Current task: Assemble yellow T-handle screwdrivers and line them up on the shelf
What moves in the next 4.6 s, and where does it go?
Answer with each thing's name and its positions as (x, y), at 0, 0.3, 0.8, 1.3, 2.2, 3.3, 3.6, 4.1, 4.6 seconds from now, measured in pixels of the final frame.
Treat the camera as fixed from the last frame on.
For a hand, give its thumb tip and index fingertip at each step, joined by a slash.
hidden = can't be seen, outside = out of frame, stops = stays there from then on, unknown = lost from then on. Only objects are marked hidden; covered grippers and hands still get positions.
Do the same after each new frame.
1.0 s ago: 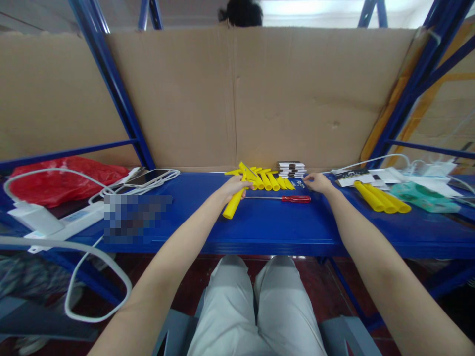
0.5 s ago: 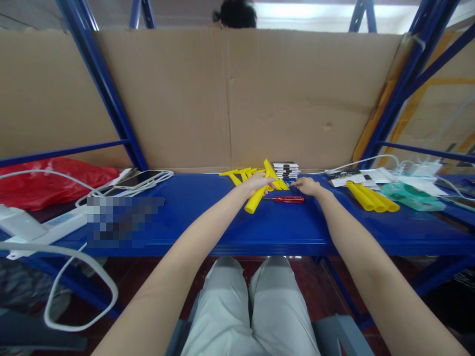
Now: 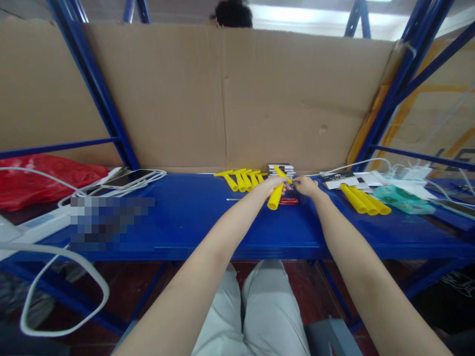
yellow T-handle tool: (278, 191) (275, 191) (242, 189) (226, 194) (232, 193) stops
thin metal blade: hidden hidden hidden hidden (260, 184) (297, 186) stops
left hand: (288, 182)/(291, 183) (285, 180)/(289, 182) (257, 176)/(259, 178) (241, 185)/(245, 178) (243, 189)/(254, 180) (242, 191)/(254, 181) stops
right hand: (296, 183)/(288, 182) (295, 184)/(288, 183) (296, 189)/(287, 191) (293, 189)/(282, 189) (260, 186)/(262, 187) (298, 185)/(303, 186) (298, 185)/(304, 186) (295, 190)/(299, 193) (296, 190)/(299, 191)

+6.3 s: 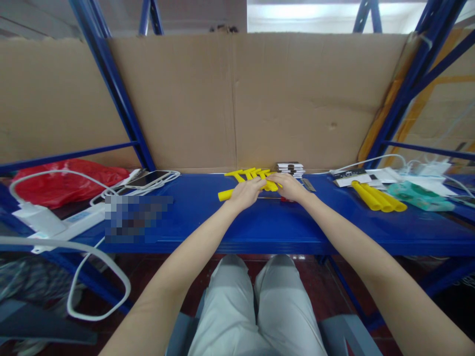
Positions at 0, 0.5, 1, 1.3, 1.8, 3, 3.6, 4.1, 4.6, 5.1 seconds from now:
yellow T-handle tool: (245, 190) (245, 190) (244, 191) (244, 191) (244, 191) (247, 190) (276, 175) (252, 159) (230, 181) (228, 178)
small yellow clamp plate: (272, 186) (277, 184) (287, 177) (283, 182) (284, 183) hidden (285, 184) stops
left hand: (260, 190)/(264, 187) (260, 190)/(270, 183) (258, 189)/(266, 183) (258, 189)/(266, 182) (259, 190)/(267, 183) (257, 190)/(266, 183) (260, 188)/(266, 172) (247, 174)/(244, 163) (237, 183)/(231, 176) (241, 189)/(236, 177)
right hand: (275, 184)/(263, 180) (278, 183)/(266, 181) (289, 177)/(292, 172) (284, 180)/(287, 176) (291, 179)/(286, 179) (275, 177)/(275, 183) (294, 166)/(292, 167) (301, 160)/(301, 167) (298, 166)/(297, 171) (296, 168)/(295, 172)

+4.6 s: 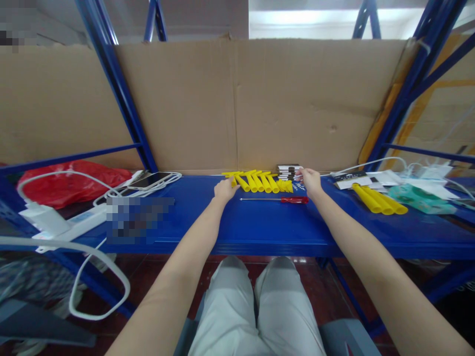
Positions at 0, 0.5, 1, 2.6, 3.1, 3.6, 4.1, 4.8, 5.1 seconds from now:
yellow T-handle tool: (364, 197) (364, 197) (364, 197) (364, 193) (327, 163) (263, 173) (263, 181) (263, 182) (263, 186)
black and white packaging card: (348, 183) (348, 183) (348, 183) (347, 181) (320, 153) (259, 163) (257, 173) (260, 172) (257, 171)
left hand: (238, 185)/(232, 178) (241, 191)/(237, 179) (240, 190)/(237, 181) (249, 187)/(252, 183) (250, 184)/(249, 171) (249, 171)/(244, 163) (253, 178)/(251, 180) (258, 173)/(259, 176) (254, 167)/(257, 173)
right hand: (299, 168)/(297, 174) (297, 170)/(295, 175) (295, 170)/(294, 176) (351, 191)/(354, 187) (322, 165)/(327, 160) (264, 178)/(261, 168) (264, 187)/(261, 178) (262, 187)/(261, 179) (264, 177)/(265, 170)

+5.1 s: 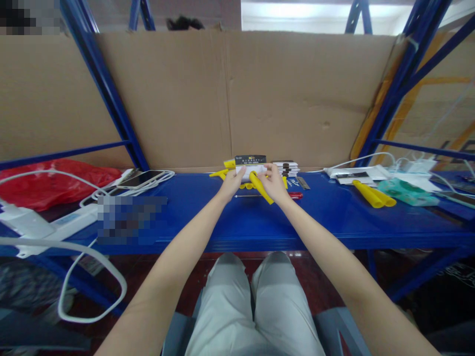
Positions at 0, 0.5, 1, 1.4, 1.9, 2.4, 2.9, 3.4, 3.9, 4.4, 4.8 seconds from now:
yellow T-handle tool: (257, 182) (249, 178) (223, 176) (228, 186) (232, 186) (237, 189) (240, 189) (239, 190) (239, 188) (234, 189) (230, 190)
black and white packaging card: (251, 167) (247, 168) (248, 169) (267, 169) (293, 153) (282, 161) (283, 165) (280, 163) (283, 165) (281, 165) (286, 163)
left hand: (248, 163)/(251, 170) (236, 161)/(239, 167) (223, 160)/(221, 165) (231, 172)/(220, 165) (236, 172)/(232, 166) (242, 175)/(240, 169) (247, 175)/(245, 169) (247, 176)/(245, 169) (246, 174)/(245, 169) (242, 178)/(242, 172) (239, 176)/(238, 173)
right hand: (258, 173)/(259, 166) (258, 172)/(260, 175) (260, 164)/(264, 174) (281, 160)/(282, 162) (301, 149)/(302, 150) (287, 160)/(289, 157) (287, 164)/(289, 165) (277, 166)/(270, 160) (278, 170)/(272, 160) (275, 169)/(265, 158) (289, 173)/(282, 173)

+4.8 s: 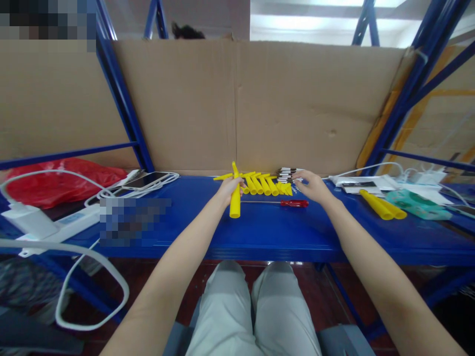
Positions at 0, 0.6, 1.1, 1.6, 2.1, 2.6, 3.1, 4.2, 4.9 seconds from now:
yellow T-handle tool: (235, 195) (218, 191) (217, 201) (218, 203) (217, 203) (225, 207) (228, 209) (234, 208) (233, 208)
red-handled screwdriver: (285, 203) (284, 203) (284, 203) (284, 203) (284, 203) (286, 201) (290, 192) (286, 190) (286, 190)
left hand: (244, 181)/(244, 178) (230, 180)/(231, 177) (231, 187)/(230, 186) (230, 186)/(230, 182) (225, 185)/(221, 179) (239, 187)/(235, 182) (239, 192)/(237, 186) stops
right hand: (295, 181)/(288, 180) (288, 205)/(288, 203) (287, 205)/(287, 204) (286, 206)/(286, 204) (286, 205)/(285, 204) (288, 204)/(287, 202) (293, 194)/(293, 193) (288, 193)/(287, 192) (287, 194)/(287, 192)

